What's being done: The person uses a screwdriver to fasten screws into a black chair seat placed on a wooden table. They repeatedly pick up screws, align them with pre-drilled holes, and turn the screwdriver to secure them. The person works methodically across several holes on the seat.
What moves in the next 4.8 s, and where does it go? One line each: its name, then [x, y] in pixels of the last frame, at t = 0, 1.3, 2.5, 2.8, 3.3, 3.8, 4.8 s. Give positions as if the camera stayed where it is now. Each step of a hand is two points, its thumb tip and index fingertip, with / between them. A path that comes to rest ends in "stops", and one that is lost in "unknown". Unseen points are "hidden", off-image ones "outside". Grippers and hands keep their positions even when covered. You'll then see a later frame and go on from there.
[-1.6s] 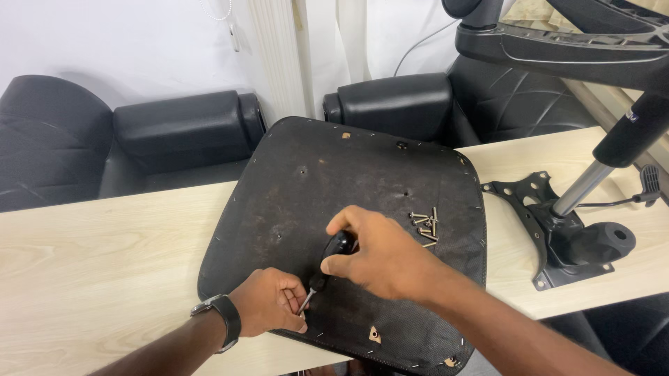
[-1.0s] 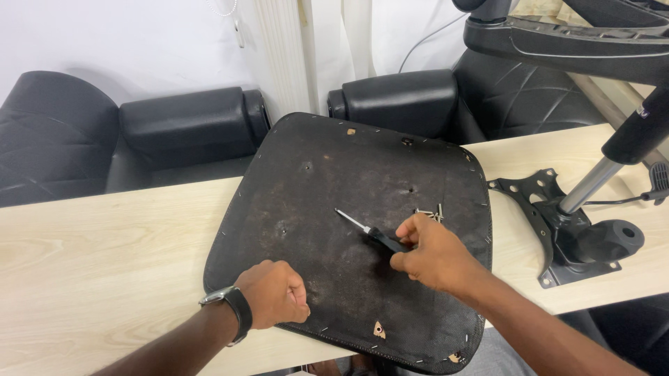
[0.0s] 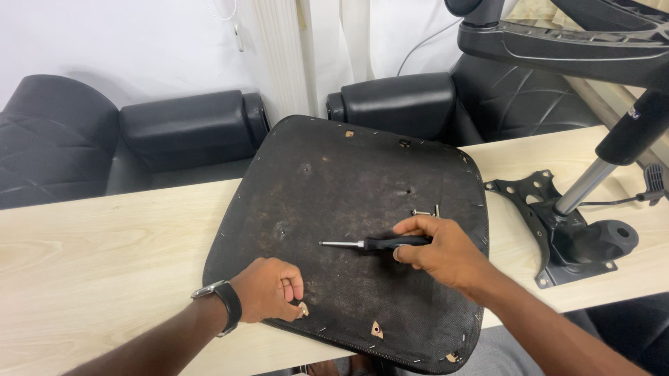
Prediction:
black-handled screwdriver: [375, 243] [346, 267] [319, 275] [321, 273] [325, 281] [321, 274] [319, 282]
left hand: [303, 316]/[294, 303] [297, 311]/[301, 308] [297, 318]/[289, 317] stops
right hand: [394, 254]/[396, 237] [363, 247]/[366, 243] [321, 268]/[327, 240] [315, 261]/[349, 251] [319, 253]/[372, 281] [326, 266]/[329, 244] [317, 261]/[364, 288]

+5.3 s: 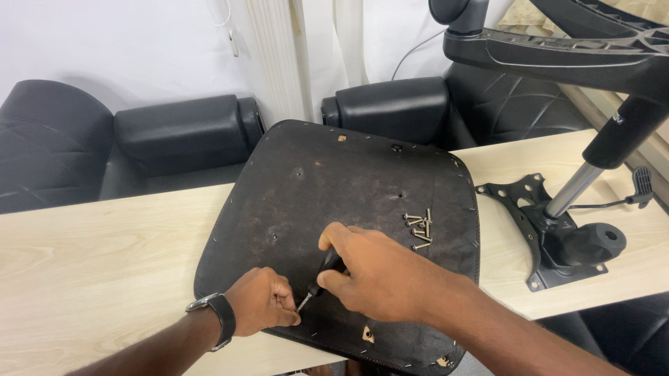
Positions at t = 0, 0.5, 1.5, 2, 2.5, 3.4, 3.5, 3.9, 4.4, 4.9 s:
black-handled screwdriver: [319, 283] [308, 281] [297, 302] [308, 284] [314, 281] [308, 281] [311, 278] [306, 281] [300, 291] [300, 289]
left hand: [295, 322]/[284, 322] [294, 323]/[281, 320] [299, 320]/[297, 313] [303, 316]/[298, 310] [301, 323]/[299, 313] [288, 326]/[285, 317] [290, 325]/[284, 316] [292, 324]/[285, 315] stops
right hand: [324, 277]/[328, 248] [314, 279]/[309, 255] [289, 271]/[322, 280] [305, 250]/[338, 265] [327, 278]/[315, 248] [314, 274]/[320, 256] [318, 270]/[316, 250] [310, 275]/[327, 263] [302, 284]/[324, 274] [298, 272]/[331, 275]

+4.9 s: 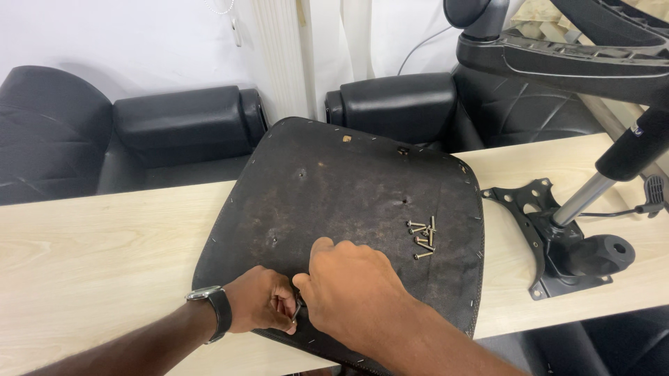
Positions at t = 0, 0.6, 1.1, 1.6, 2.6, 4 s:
left hand: [295, 329]/[288, 321] [297, 327]/[295, 301] [292, 330]/[282, 320] [291, 328]/[285, 320] [283, 336]/[275, 327] [278, 346]/[281, 322]
right hand: [299, 281]/[332, 285] [297, 321]/[311, 312] [323, 309]/[300, 293] [311, 303]/[317, 286] [300, 311]/[329, 318] [314, 306]/[335, 296]

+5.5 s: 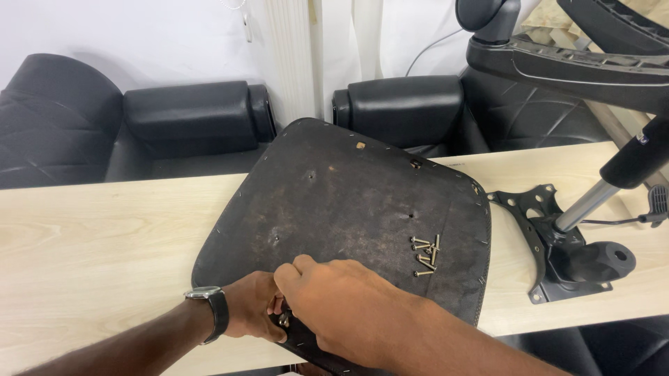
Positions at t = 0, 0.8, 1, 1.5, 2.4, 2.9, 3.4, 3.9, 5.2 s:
black-handled screwdriver: [286, 308] hidden hidden hidden [344, 248] [359, 253] [361, 248] [360, 244] [369, 232]
black chair seat: [344, 249] [344, 249] [344, 249] [344, 249] [344, 249] [344, 249] [343, 243] [343, 237] [350, 234]
metal screw: [283, 320] [282, 320] hidden hidden hidden [317, 324] stops
left hand: [283, 341]/[277, 313] [281, 339]/[283, 304] [289, 347]/[296, 310] [291, 329]/[294, 309] [292, 321]/[295, 299] [297, 302]/[298, 283] [324, 323]/[290, 223] [320, 315]/[290, 219] [347, 313]/[299, 232]
right hand: [312, 324]/[298, 296] [285, 303]/[308, 290] [269, 305]/[293, 291] [260, 287]/[291, 284] [353, 237]/[372, 243] [376, 282]/[388, 263] [375, 262]/[393, 254] [372, 259]/[390, 251] [386, 243]/[391, 225]

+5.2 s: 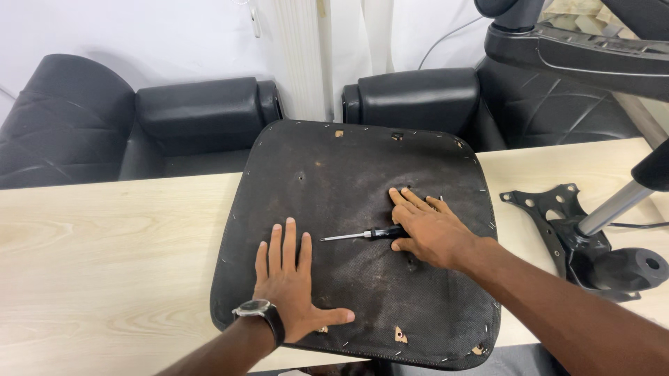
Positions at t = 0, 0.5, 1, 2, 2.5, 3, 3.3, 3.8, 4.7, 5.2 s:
black-handled screwdriver: [376, 234] [391, 229] [395, 235] [390, 239] [376, 257] [374, 268] [376, 272] [380, 276] stops
metal screw: hidden hidden hidden hidden [387, 291] [390, 312] [396, 318] [403, 329] [404, 335] [403, 337]
left hand: [353, 318]/[304, 233] [332, 309]/[303, 227] [333, 312]/[300, 233] [337, 310]/[321, 249] [371, 296]/[374, 286] [386, 315]/[384, 310] [390, 325]/[380, 321] [399, 338]/[373, 325] [401, 349]/[373, 329] [399, 348]/[389, 334]
right hand: [394, 246]/[399, 227] [419, 235]/[418, 216] [424, 239]/[424, 218] [404, 265]/[412, 258] [397, 294]/[397, 283] [398, 303]/[399, 293] [401, 310]/[403, 299] [409, 323]/[404, 306] [409, 330]/[405, 312] [404, 344]/[401, 320]

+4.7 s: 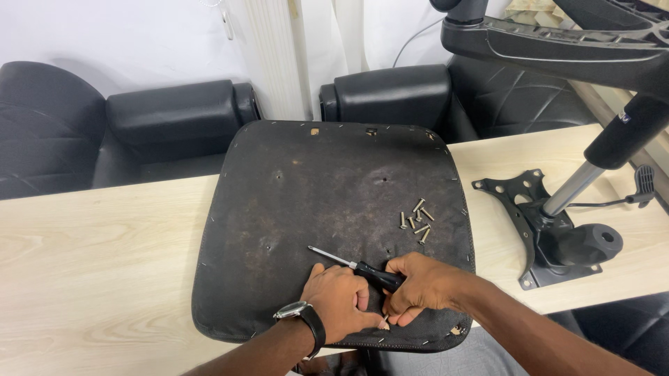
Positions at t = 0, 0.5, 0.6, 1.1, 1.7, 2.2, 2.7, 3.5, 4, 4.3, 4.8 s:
black-handled screwdriver: [361, 268] [362, 269] [361, 268] [366, 264] [386, 221] [409, 231] [408, 242] [403, 255] [397, 256] [391, 255] [382, 260]
left hand: [383, 332]/[356, 315] [381, 332]/[372, 319] [383, 335]/[372, 319] [384, 336]/[374, 328] stops
right hand: [389, 313]/[385, 298] [385, 326]/[383, 305] [383, 327]/[382, 305] [386, 287]/[395, 274] [417, 207]/[417, 199] [425, 188]/[417, 193] [420, 196]/[410, 199] [408, 211]/[399, 214] [399, 212]/[391, 214] [391, 220]/[380, 214] [377, 233]/[368, 224]

